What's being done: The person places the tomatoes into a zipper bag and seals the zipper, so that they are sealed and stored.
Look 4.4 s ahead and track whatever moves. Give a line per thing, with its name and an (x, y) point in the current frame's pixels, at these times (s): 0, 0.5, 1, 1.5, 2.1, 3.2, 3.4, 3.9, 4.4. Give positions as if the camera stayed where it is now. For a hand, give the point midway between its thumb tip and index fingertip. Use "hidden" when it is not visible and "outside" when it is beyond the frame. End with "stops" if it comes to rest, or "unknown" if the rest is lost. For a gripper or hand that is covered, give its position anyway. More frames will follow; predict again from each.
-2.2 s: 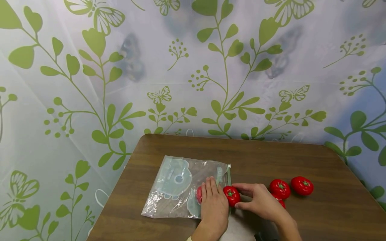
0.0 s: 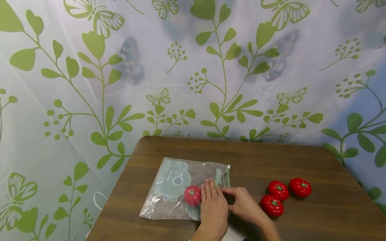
right hand: (221, 198) (220, 199) (244, 197) (278, 196) (314, 201) (325, 193) (320, 192) (312, 186) (307, 184)

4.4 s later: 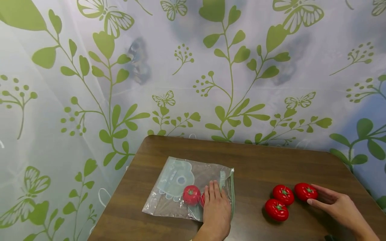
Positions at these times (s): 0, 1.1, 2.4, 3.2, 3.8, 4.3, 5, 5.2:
clear zipper bag: (190, 189) (192, 196) (201, 189) (197, 188) stops
red tomato: (192, 195) (192, 195) (192, 195) (192, 195) (193, 195) (188, 194) (185, 195) (182, 195)
red tomato: (203, 198) (203, 198) (203, 198) (203, 198) (207, 199) (204, 202) (201, 205) (197, 207)
red tomato: (306, 192) (317, 205) (268, 188) (241, 194) (237, 195) (227, 196) (215, 198) (211, 198)
left hand: (228, 201) (229, 206) (239, 198) (235, 198) unknown
right hand: (315, 192) (325, 203) (270, 189) (244, 195) (238, 197) (235, 199) (232, 198) (229, 198)

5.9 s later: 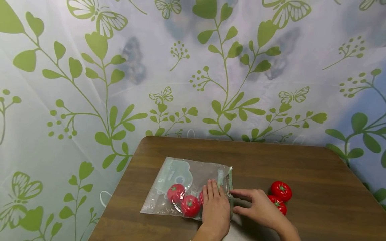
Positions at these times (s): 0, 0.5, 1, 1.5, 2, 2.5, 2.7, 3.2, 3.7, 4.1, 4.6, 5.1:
red tomato: (281, 191) (281, 191) (281, 191) (281, 191) (281, 191) (281, 191) (281, 191) (281, 191) (280, 191) (281, 190) (287, 190) (291, 191)
right hand: (234, 201) (259, 200) (284, 201) (298, 202) (310, 201) (306, 196) (301, 195) (293, 193) (290, 193) (290, 192) (297, 191) (301, 191)

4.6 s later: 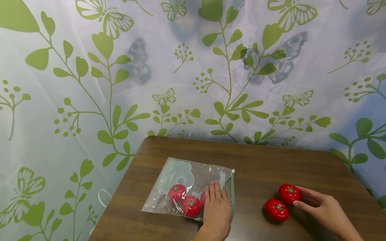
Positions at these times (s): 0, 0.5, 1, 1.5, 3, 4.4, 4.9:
red tomato: (289, 194) (293, 195) (285, 196) (272, 193) (233, 187) (225, 186) (221, 184)
right hand: (299, 195) (303, 196) (294, 198) (281, 196) (238, 188) (232, 188) (230, 186)

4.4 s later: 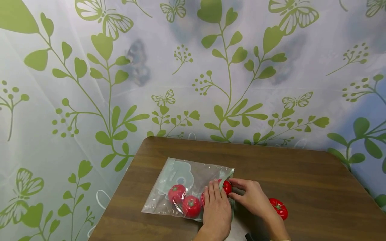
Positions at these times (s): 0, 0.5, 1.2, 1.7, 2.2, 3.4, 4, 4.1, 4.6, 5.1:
red tomato: (224, 187) (221, 185) (212, 183) stops
right hand: (231, 188) (229, 187) (222, 186) (221, 186) (233, 188) (283, 201) (294, 208) (295, 209) (291, 210) (287, 210)

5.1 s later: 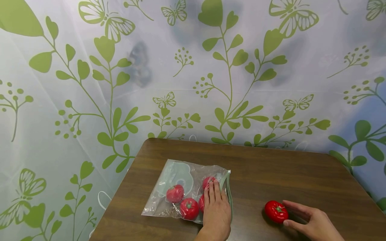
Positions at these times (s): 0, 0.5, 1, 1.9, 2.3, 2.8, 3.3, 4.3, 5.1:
red tomato: (209, 184) (209, 184) (209, 184) (209, 184) (209, 184) (209, 184) (209, 184) (204, 182) (202, 180)
red tomato: (276, 212) (276, 211) (274, 211) (272, 204) (260, 197) (240, 192) (230, 191) (225, 189) (223, 189)
right hand: (287, 212) (285, 212) (284, 212) (281, 205) (267, 199) (248, 192) (236, 191) (228, 190) (223, 189)

